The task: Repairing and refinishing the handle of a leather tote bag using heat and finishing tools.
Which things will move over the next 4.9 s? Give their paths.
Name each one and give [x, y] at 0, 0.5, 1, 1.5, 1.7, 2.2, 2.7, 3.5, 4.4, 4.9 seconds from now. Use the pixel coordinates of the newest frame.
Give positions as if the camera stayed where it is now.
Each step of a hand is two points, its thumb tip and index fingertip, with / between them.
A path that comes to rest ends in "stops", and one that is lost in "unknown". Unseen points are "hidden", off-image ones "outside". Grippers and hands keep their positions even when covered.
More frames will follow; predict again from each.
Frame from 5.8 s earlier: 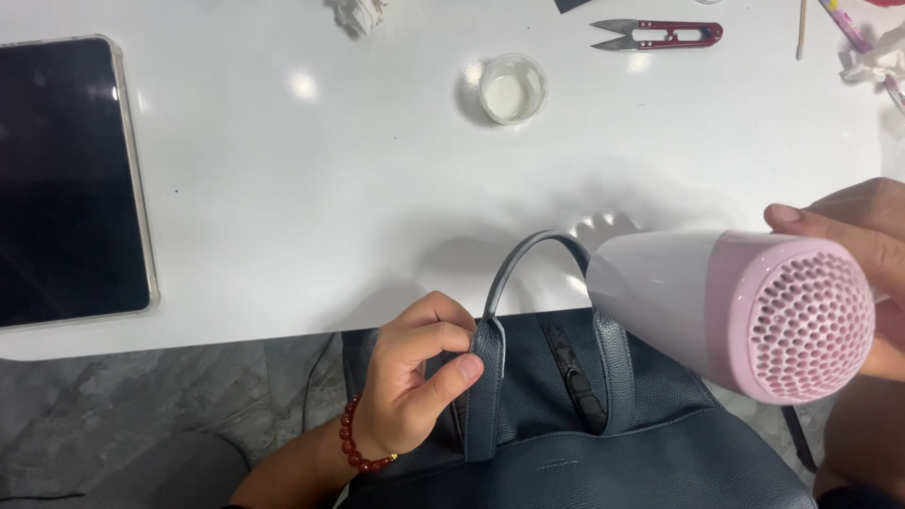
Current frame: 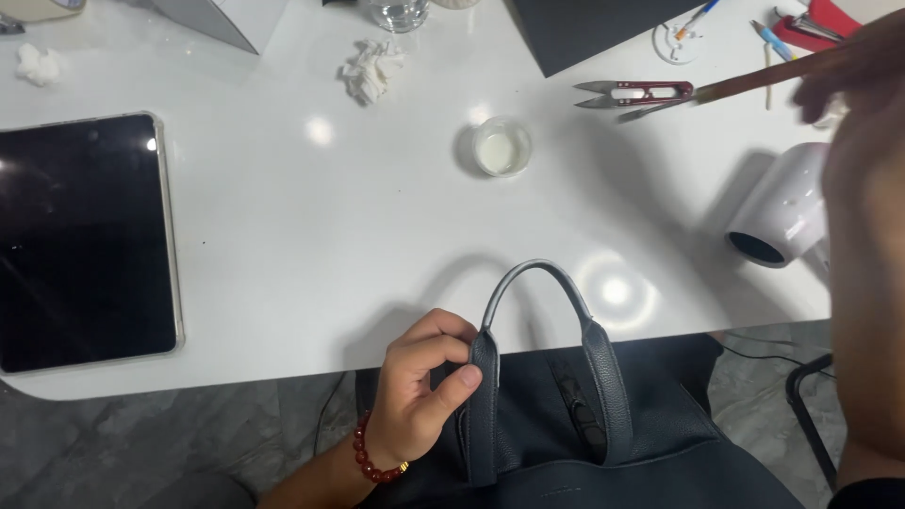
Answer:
wooden-handled edge paint roller: hidden [553, 119] [553, 131] [561, 120] [570, 111] [565, 125] [560, 112] [584, 111] [666, 197] [670, 201]
left hand: [474, 373]/[473, 374] [471, 363]/[470, 365] [478, 357]/[474, 364] [475, 362]/[471, 367] [475, 363]/[470, 367] [473, 361]/[472, 365] [476, 355]/[485, 348] [473, 384]/[496, 370] [485, 390]/[508, 379] [493, 401]/[517, 385]

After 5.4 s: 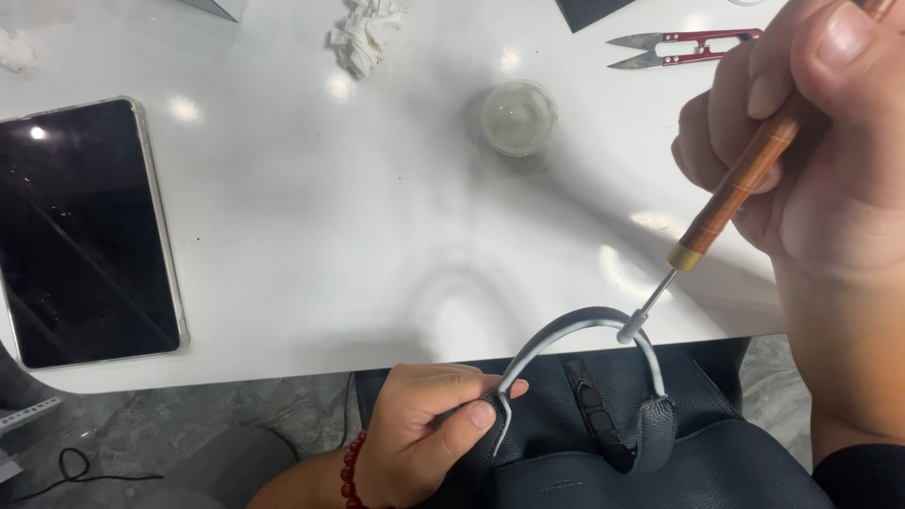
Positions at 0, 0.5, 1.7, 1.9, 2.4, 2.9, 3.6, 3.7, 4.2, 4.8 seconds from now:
wooden-handled edge paint roller: [742, 177] [780, 204] [768, 207] [767, 205] [770, 213] [749, 184] [737, 185] [727, 185] [715, 185] [701, 188]
right hand: [825, 37]/[761, 120] [848, 95]/[798, 159] [826, 100]/[782, 162] [830, 95]/[785, 159] [842, 88]/[789, 152] [847, 43]/[784, 129] [808, 40]/[756, 110] [784, 45]/[744, 119] [769, 39]/[732, 110] [751, 38]/[721, 114]

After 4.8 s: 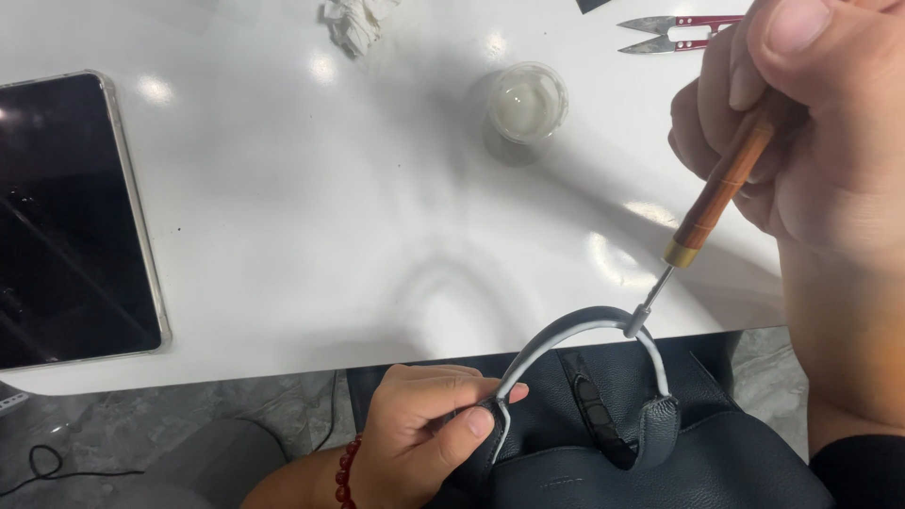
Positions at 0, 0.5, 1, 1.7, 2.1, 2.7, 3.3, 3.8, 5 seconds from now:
wooden-handled edge paint roller: [727, 180] [714, 180] [696, 178] [671, 188] [716, 183] [727, 176] [812, 199] [807, 258] [812, 285]
right hand: [793, 18]/[750, 101] [789, 11]/[744, 97] [759, 3]/[732, 104] [719, 19]/[703, 119] [788, 20]/[735, 87] [807, 12]/[749, 96] outside/[846, 128] outside/[857, 228] outside/[871, 223]

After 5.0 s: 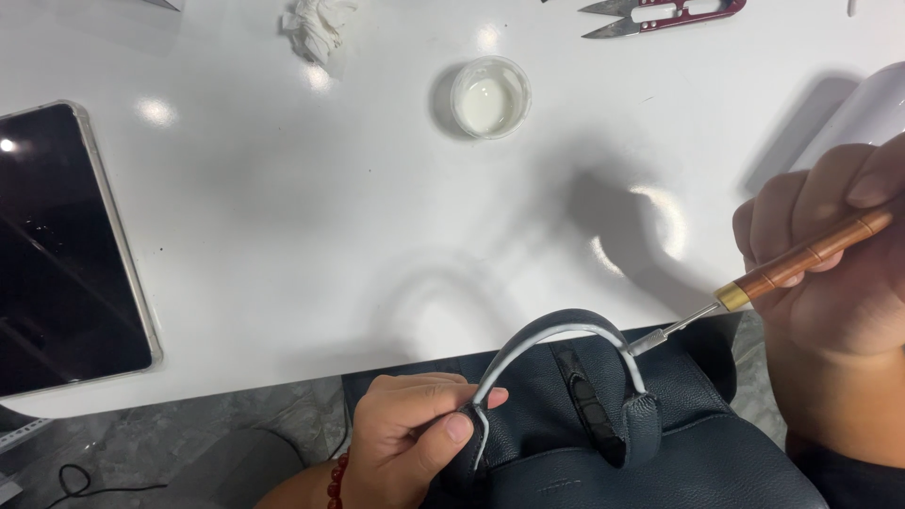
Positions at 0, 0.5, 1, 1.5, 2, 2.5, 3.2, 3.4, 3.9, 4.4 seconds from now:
wooden-handled edge paint roller: [788, 266] [787, 273] [826, 275] [802, 257] [798, 272] [790, 267] [785, 264] [793, 279] [781, 277] [777, 280]
dark navy leather tote bag: [557, 440] [556, 439] [535, 432] [497, 427] [487, 424] [490, 426] [494, 426] [498, 427] [503, 424] [527, 421]
left hand: [465, 418]/[498, 395] [466, 419]/[498, 395] [469, 423]/[496, 400] [478, 422]/[496, 406] [470, 419]/[490, 404] [467, 417]/[490, 400] [461, 417]/[487, 401] [464, 416]/[489, 397] [456, 412]/[484, 390] [455, 405]/[483, 386]
right hand: outside/[844, 199] outside/[848, 219] [900, 228]/[868, 271] [870, 198]/[836, 250] [870, 200]/[842, 259] [866, 199]/[827, 261] [892, 203]/[837, 252] outside/[841, 262] outside/[841, 225] outside/[839, 233]

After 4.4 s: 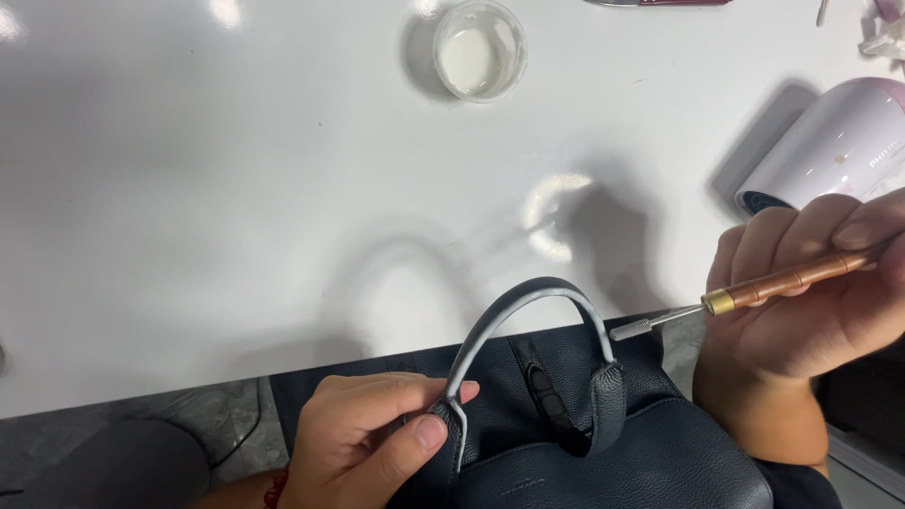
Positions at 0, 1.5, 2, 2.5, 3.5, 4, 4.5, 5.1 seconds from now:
wooden-handled edge paint roller: [766, 287] hidden [720, 206] [697, 272] [650, 404] [625, 419] [657, 403] [615, 407]
dark navy leather tote bag: [520, 438] [520, 448] [517, 446] [506, 452] [503, 453] [513, 454] stops
left hand: [438, 424]/[465, 397] [419, 363]/[443, 381] [418, 374]/[445, 391] [430, 412]/[423, 430] [436, 438]/[431, 448] stops

